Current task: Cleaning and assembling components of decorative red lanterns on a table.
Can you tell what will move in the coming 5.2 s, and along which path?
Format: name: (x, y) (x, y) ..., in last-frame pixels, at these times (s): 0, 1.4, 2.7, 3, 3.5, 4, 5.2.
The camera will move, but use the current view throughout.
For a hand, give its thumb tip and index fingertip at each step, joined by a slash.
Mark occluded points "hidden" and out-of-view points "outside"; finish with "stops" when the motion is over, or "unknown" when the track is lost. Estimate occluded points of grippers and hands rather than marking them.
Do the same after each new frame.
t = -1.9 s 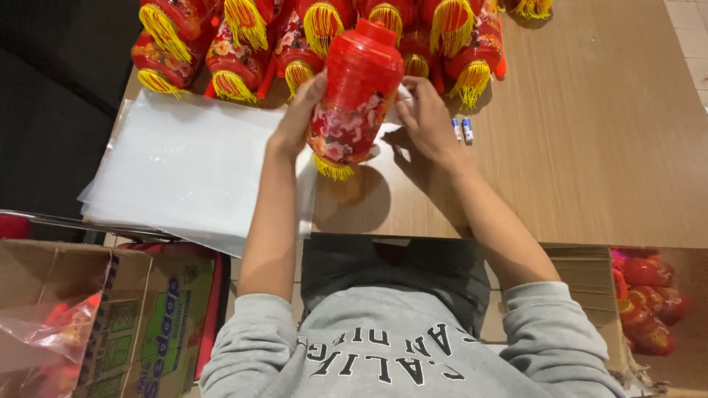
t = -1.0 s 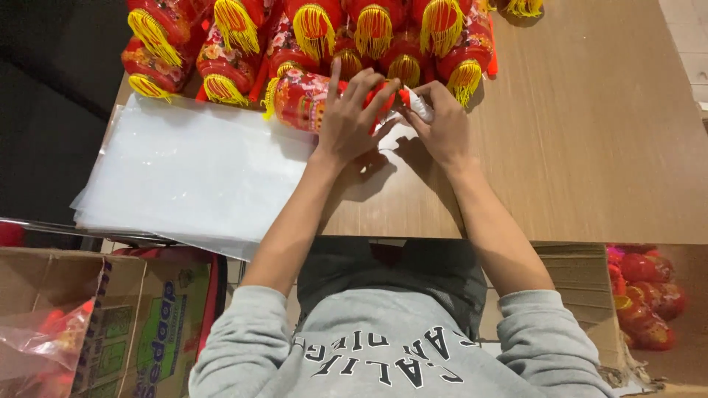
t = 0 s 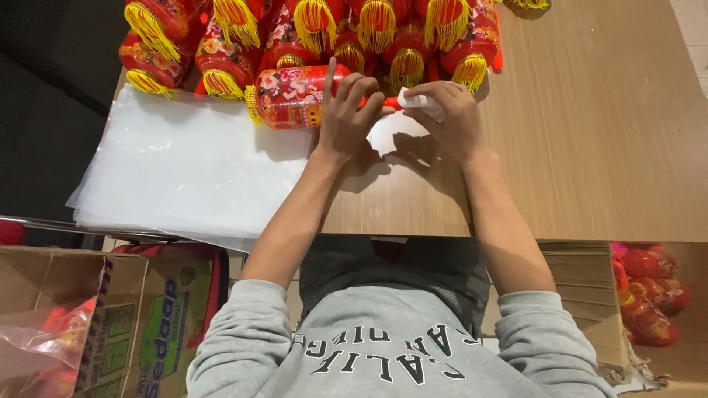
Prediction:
white wiping tissue: (419, 103) (413, 111) (402, 111) stops
left hand: (396, 107)/(376, 98) (392, 115)/(382, 108) (392, 109)/(381, 104) (392, 112)/(386, 103) (381, 111)/(385, 100) (386, 111)/(386, 100) (392, 110)/(383, 100)
right hand: (406, 111)/(411, 94) (404, 121)/(402, 103) (394, 118)/(396, 102) (393, 122)/(396, 106) (394, 119)/(397, 98) (396, 120)/(399, 108) (403, 116)/(404, 101)

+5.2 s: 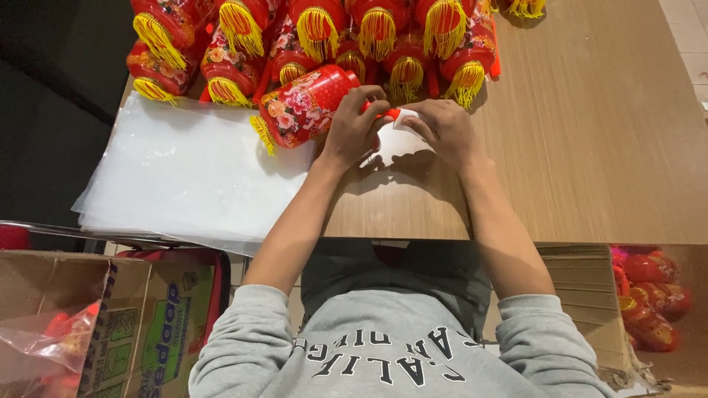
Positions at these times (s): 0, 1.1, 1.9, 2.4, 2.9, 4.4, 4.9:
red lantern handle stick: (393, 114) (393, 110) (392, 112) (392, 111) (392, 107) (393, 101) (393, 97)
white wiping tissue: (407, 117) (417, 115) (417, 115) (420, 112) (416, 113) (431, 106) (431, 105)
left hand: (392, 118)/(384, 108) (395, 123)/(388, 103) (390, 115)/(380, 104) (392, 115)/(383, 103) (379, 112)/(380, 96) (377, 104)/(371, 91) (369, 104)/(369, 90)
right hand: (403, 123)/(404, 108) (403, 117)/(408, 103) (403, 122)/(407, 102) (407, 115)/(414, 101) (404, 121)/(404, 99) (416, 111)/(417, 89) (420, 104)/(417, 86)

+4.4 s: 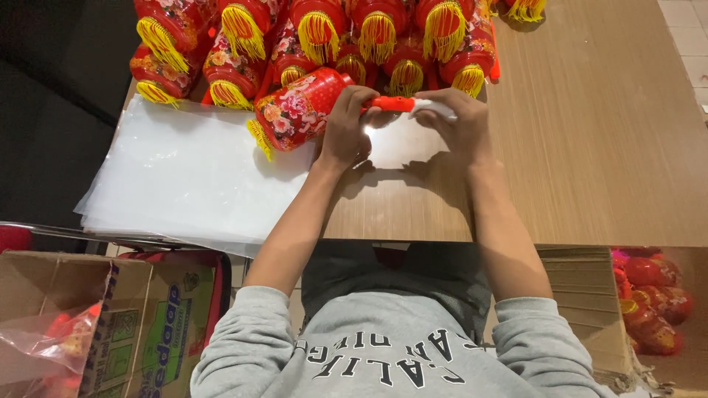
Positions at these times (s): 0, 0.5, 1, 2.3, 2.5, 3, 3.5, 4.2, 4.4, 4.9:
white wiping tissue: (433, 108) (433, 108) (435, 107) (452, 97) (466, 83) (412, 115) (416, 117) (432, 110) (433, 111) (442, 108)
left hand: (379, 107)/(373, 94) (371, 107)/(371, 92) (373, 110)/(376, 97) (387, 117)/(382, 107) (387, 115)/(383, 104) (390, 117)/(385, 102) (389, 118)/(386, 104) (385, 113)/(383, 98) (384, 111)/(383, 98) (383, 114)/(376, 101)
right hand: (417, 114)/(419, 92) (422, 107)/(419, 89) (428, 107)/(429, 97) (451, 83)/(445, 86) (467, 74)/(462, 73) (409, 123)/(408, 101) (402, 123)/(408, 103) (420, 112)/(420, 96) (424, 113)/(425, 99) (431, 111)/(434, 90)

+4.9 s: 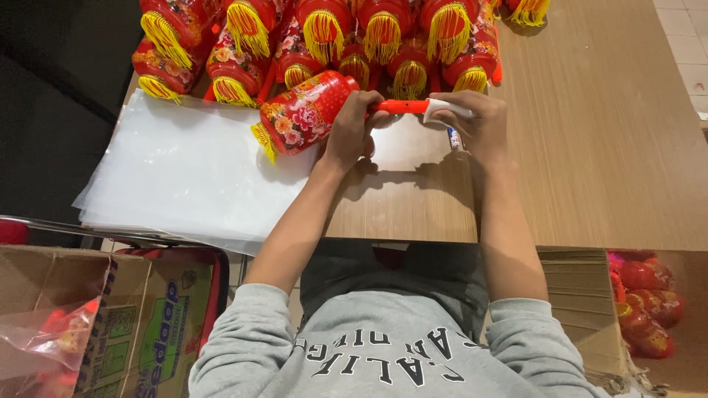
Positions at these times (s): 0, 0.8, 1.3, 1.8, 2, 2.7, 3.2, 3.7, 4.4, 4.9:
white wiping tissue: (445, 109) (422, 122) (423, 124) (437, 114) (444, 108) (417, 122) (440, 107) (442, 106) (416, 122) (421, 118)
left hand: (385, 115)/(378, 102) (393, 121)/(390, 109) (390, 122)/(391, 108) (392, 115)/(384, 102) (387, 112)/(377, 99) (389, 113)/(379, 107) (384, 108)/(377, 96) (376, 111)/(376, 98) (389, 118)/(387, 110) (392, 120)/(390, 107)
right hand: (433, 112)/(437, 92) (408, 128)/(410, 106) (410, 126)/(412, 108) (421, 124)/(425, 98) (430, 115)/(435, 89) (405, 128)/(408, 108) (426, 112)/(433, 92) (431, 105)/(436, 94) (403, 129)/(412, 110) (407, 124)/(417, 107)

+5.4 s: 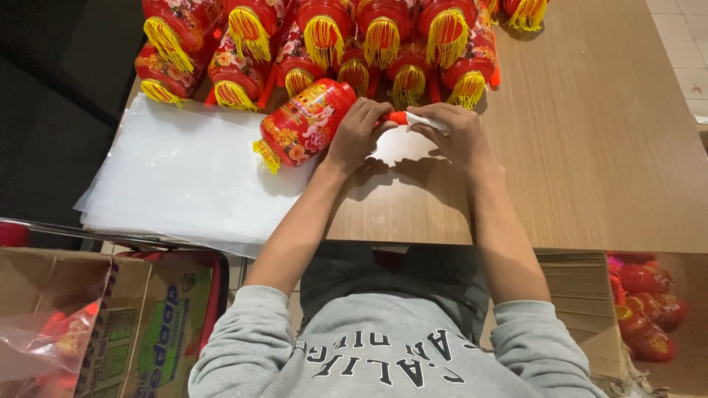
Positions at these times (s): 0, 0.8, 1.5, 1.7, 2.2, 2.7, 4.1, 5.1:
red lantern handle stick: (398, 117) (399, 115) (400, 113) (405, 111) (396, 119) (401, 110) (392, 85) (406, 116)
white wiping tissue: (425, 123) (427, 122) (428, 119) (442, 114) (417, 124) (439, 112) (443, 102) (414, 150)
left hand: (397, 123)/(388, 108) (395, 121)/(389, 106) (383, 119)/(387, 104) (384, 115)/(384, 102) (395, 125)/(390, 108) (386, 114)/(377, 105) (365, 100)/(357, 87) (395, 127)/(393, 106)
right hand: (414, 129)/(412, 110) (414, 128)/(415, 108) (420, 118)/(426, 106) (436, 106)/(439, 110) (405, 128)/(409, 112) (430, 121)/(428, 96) (453, 95)/(454, 92) (443, 98)/(437, 115)

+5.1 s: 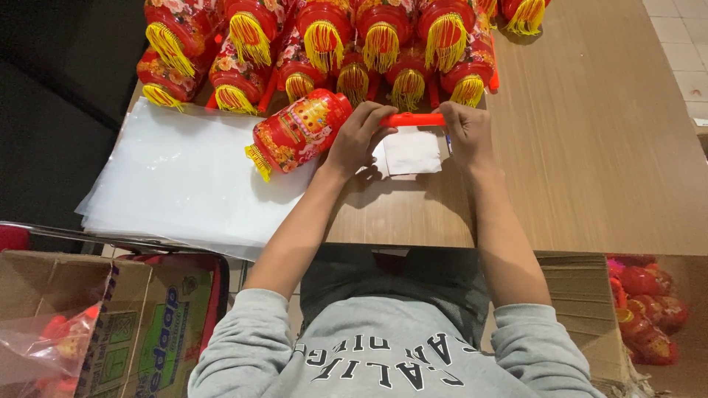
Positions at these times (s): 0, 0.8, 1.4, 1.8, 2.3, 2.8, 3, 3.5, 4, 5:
red lantern handle stick: (405, 119) (404, 121) (405, 120) (405, 120) (404, 119) (403, 119) (403, 118) (388, 133) (397, 120) (397, 121)
blue and white battery: (449, 143) hidden hidden hidden hidden hidden hidden hidden hidden (423, 126)
left hand: (394, 130)/(392, 110) (392, 127)/(382, 112) (394, 128)/(382, 111) (393, 128)/(382, 111) (393, 128)/(382, 111) (396, 129)/(385, 111) (396, 127)/(384, 113) (398, 137)/(389, 128) (396, 130)/(395, 115) (395, 125)/(389, 118)
right hand: (442, 102)/(436, 119) (421, 133)/(426, 110) (414, 136)/(438, 96) (419, 125)/(429, 101) (413, 130)/(428, 109) (418, 126)/(428, 119) (422, 124)/(435, 122) (412, 131)/(430, 112) (413, 140)/(414, 122) (426, 145)/(426, 113)

